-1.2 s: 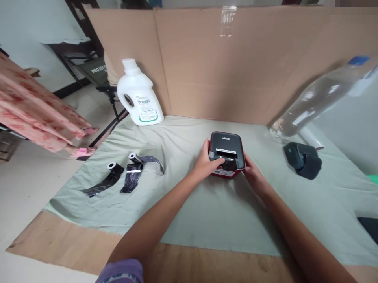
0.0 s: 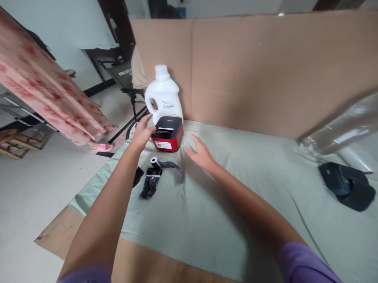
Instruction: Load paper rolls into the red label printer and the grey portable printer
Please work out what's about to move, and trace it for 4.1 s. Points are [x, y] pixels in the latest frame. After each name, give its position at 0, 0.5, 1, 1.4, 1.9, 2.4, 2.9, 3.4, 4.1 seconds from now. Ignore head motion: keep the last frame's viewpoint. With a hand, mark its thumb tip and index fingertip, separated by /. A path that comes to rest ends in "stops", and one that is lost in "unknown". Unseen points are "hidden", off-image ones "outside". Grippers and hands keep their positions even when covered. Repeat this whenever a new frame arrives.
grey portable printer: [346, 186] [344, 184] [319, 178] [248, 174] [248, 174] [248, 172] [247, 173] [248, 174] [249, 170]
left hand: [157, 130]/[157, 116] [253, 230]/[257, 209] [253, 235]/[257, 212] [252, 239]/[256, 215] [241, 205]/[246, 196] [232, 171]/[238, 163] [228, 172]/[234, 164] [241, 170]/[238, 163] [244, 171]/[238, 162]
right hand: [185, 149]/[189, 133] [358, 177]/outside [303, 163]/[314, 160] [238, 164]/[247, 159] [260, 160]/[258, 154] [265, 170]/[256, 160] [261, 171]/[257, 161] [270, 170]/[257, 163] [256, 158]/[253, 159]

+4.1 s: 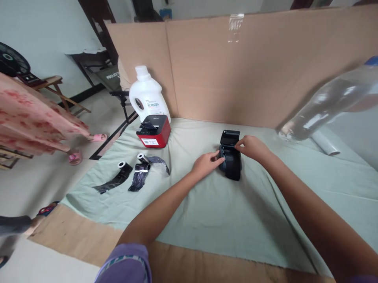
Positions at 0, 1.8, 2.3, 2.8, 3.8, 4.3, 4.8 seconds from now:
black paper roll with white core: [124, 167] [124, 167] [120, 169] [202, 145] [238, 154] [231, 153] [229, 152]
black paper roll with white core: [232, 149] [155, 151] stops
right hand: [236, 147]/[235, 149] [147, 152]/[146, 148] [119, 173]/[115, 169] [199, 157]/[196, 145] [244, 160]/[232, 141] [238, 156]/[234, 150] [235, 148]/[231, 144]

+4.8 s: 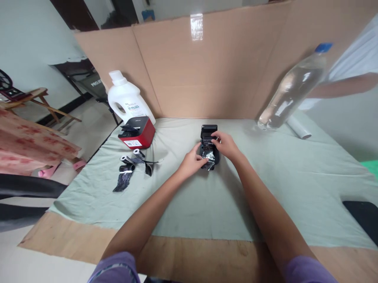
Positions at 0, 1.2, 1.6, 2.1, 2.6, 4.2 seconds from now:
grey portable printer: [209, 151] [209, 149] [209, 150] [209, 152] [209, 152] [290, 146]
left hand: [208, 158]/[200, 142] [208, 158]/[202, 144] [210, 159]/[208, 149] [208, 162]/[210, 161] [209, 162]/[211, 161] [281, 142]/[272, 135]
right hand: [213, 141]/[210, 137] [210, 144]/[207, 141] [212, 129]/[216, 123] [214, 141]/[211, 139] [212, 147]/[214, 139] [298, 136]/[299, 134]

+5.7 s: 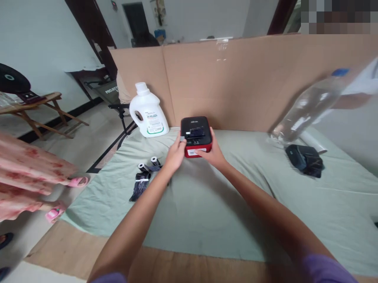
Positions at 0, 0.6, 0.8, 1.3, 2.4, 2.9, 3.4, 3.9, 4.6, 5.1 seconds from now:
red label printer: [196, 137] [226, 160] [226, 161] [226, 161] [228, 159] [229, 166] [227, 159] [226, 154] [226, 163] [226, 163]
black paper roll with white core: [142, 168] [142, 168] [142, 168] [142, 168] [142, 168] [142, 168] [142, 168] [141, 165] [235, 147] [231, 154]
black paper roll with white core: hidden hidden hidden hidden hidden [210, 135] [164, 146] stops
right hand: [193, 151]/[209, 126] [224, 176]/[240, 152] [224, 177]/[240, 154] [224, 178]/[240, 154] [225, 160]/[223, 161] [206, 140]/[205, 134] [164, 147]/[163, 144] [142, 168]/[144, 166] [235, 139]/[226, 138] [235, 149]/[230, 136]

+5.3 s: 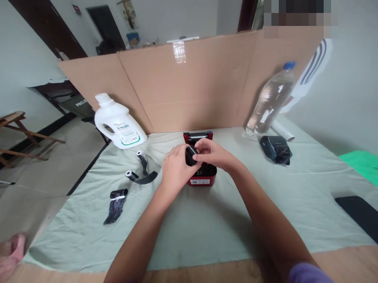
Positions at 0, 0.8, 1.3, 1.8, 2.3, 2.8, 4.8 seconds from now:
red label printer: [201, 166] [201, 166] [200, 163] [199, 164] [200, 164] [200, 164] [173, 146]
black paper roll with white core: [192, 155] [198, 158] [199, 163] hidden hidden hidden hidden
black paper roll with white core: [141, 156] [141, 156] [141, 156] [141, 156] [141, 156] [130, 151] [127, 198]
left hand: [197, 161]/[192, 150] [199, 177]/[196, 161] [197, 177]/[193, 160] [199, 177]/[196, 176] [138, 155]/[135, 151] [135, 151]/[133, 149] unknown
right hand: [194, 158]/[196, 149] [204, 154]/[197, 152] [205, 142]/[209, 148] [209, 155]/[209, 150] [213, 159]/[207, 153] [212, 159]/[207, 151] [173, 161]/[181, 139]

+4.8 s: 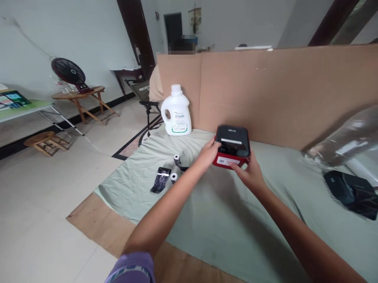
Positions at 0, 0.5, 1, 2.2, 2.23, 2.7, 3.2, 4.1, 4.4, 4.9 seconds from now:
red label printer: [232, 147] [178, 140] stops
grey portable printer: [352, 193] [352, 193] [352, 193] [352, 193] [352, 193] [341, 188] [333, 193] [246, 177] [244, 176] [242, 177]
black paper roll with white core: [178, 160] [178, 160] [178, 160] [183, 179] stops
right hand: [228, 162]/[240, 143] [178, 149]/[183, 138] [190, 149]/[195, 139] [318, 197]/[319, 193] [317, 197]/[319, 193] [352, 184]/[376, 183] [312, 180]/[327, 179] [246, 163]/[254, 162] [262, 171]/[257, 165] [261, 174]/[254, 167]

